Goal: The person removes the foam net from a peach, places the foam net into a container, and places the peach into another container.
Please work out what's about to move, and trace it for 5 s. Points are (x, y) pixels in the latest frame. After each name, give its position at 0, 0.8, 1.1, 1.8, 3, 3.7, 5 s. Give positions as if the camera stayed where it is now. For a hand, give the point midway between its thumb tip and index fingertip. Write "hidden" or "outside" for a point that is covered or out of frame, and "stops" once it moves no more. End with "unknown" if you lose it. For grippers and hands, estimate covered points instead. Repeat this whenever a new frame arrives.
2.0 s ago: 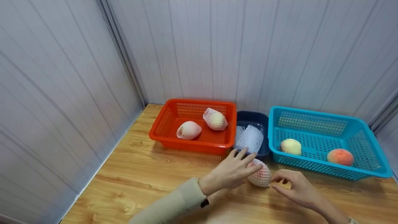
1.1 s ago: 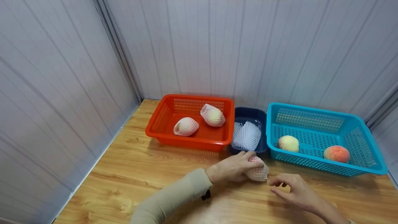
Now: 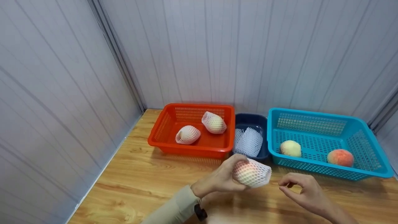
yellow-pink peach: (248, 173) (248, 178) (250, 179) (253, 182) (267, 182) (277, 182) (286, 179)
white foam net: (252, 174) (253, 178) (254, 179) (251, 182) (255, 178) (254, 179) (245, 163)
left hand: (246, 173) (246, 178) (248, 179) (250, 181) (244, 174) (241, 175) (233, 161)
right hand: (276, 185) (271, 182) (265, 183) (251, 183) (266, 182) (274, 182) (285, 179)

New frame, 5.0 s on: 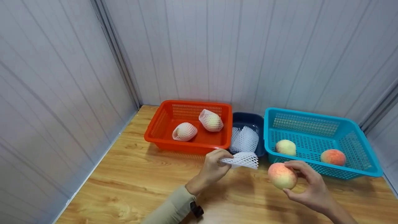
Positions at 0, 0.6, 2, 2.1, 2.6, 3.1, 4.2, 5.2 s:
yellow-pink peach: (282, 176) (281, 176) (281, 179) (282, 179) (282, 179) (286, 179) (310, 154) (315, 147)
white foam net: (243, 161) (249, 142) (252, 133) (252, 133) (253, 137) stops
left hand: (230, 159) (238, 143) (250, 134) (250, 134) (254, 146) (255, 150) stops
right hand: (281, 176) (281, 177) (281, 179) (281, 180) (281, 180) (285, 179) (310, 153) (313, 143)

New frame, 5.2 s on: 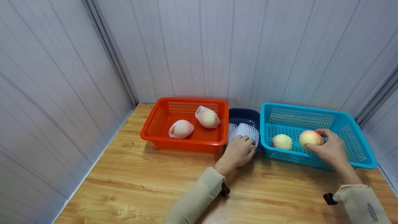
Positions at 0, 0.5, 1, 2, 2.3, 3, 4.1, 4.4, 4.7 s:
yellow-pink peach: (311, 141) (307, 143) (304, 146) (302, 149) stops
left hand: (252, 144) (252, 155) (239, 167) (228, 180) (227, 180) (223, 182) (213, 165) (211, 156) (202, 142)
right hand: (308, 137) (304, 140) (299, 142) (298, 145) (298, 142) (300, 140) (276, 170) (276, 173) (275, 175)

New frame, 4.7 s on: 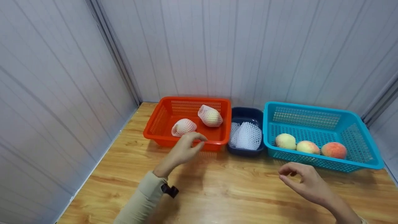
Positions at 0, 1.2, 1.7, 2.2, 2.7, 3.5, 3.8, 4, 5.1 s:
reddish peach: (185, 127) (185, 127) (187, 127) (190, 124) (190, 117) (207, 143) (213, 149) (219, 153) (242, 169)
white foam net: (184, 127) (184, 127) (188, 127) (191, 124) (191, 116) (209, 143) (215, 149) (221, 153) (244, 169)
left hand: (204, 141) (186, 117) (186, 125) (188, 120) (190, 115) (208, 141) (215, 146) (221, 151) (240, 168)
right hand: (277, 174) (271, 180) (274, 181) (285, 175) (295, 176) (307, 174) (310, 172) (309, 171) (284, 167)

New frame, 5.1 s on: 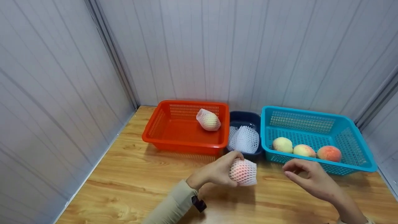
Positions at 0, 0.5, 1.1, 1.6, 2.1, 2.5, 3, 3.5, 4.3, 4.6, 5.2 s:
white foam net: (243, 172) (246, 172) (244, 169) (241, 166) (237, 166) (237, 166) (237, 166) (237, 166) (241, 165) (242, 166) (244, 171)
left hand: (239, 171) (240, 171) (240, 168) (238, 164) (232, 163) (220, 164) (215, 167) (225, 166) (237, 165) (237, 166) (239, 169)
right hand: (282, 170) (276, 174) (275, 179) (276, 181) (279, 181) (280, 182) (280, 184) (276, 183) (262, 178) (262, 179) (262, 175)

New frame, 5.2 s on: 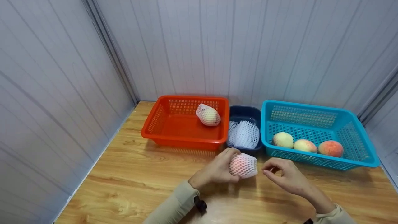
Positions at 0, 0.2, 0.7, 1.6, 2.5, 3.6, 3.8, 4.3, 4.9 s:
reddish peach: (242, 166) (241, 166) (240, 169) (242, 171) (243, 174) (251, 174) (255, 173) (261, 172) (266, 170)
white foam net: (243, 166) (243, 166) (242, 169) (243, 171) (245, 174) (249, 174) (252, 174) (253, 172) (251, 168)
left hand: (238, 165) (238, 165) (238, 168) (240, 169) (242, 172) (244, 172) (244, 171) (244, 169) (241, 167)
right hand: (261, 171) (261, 166) (256, 169) (250, 169) (243, 174) (249, 173) (252, 173) (258, 171) (262, 169)

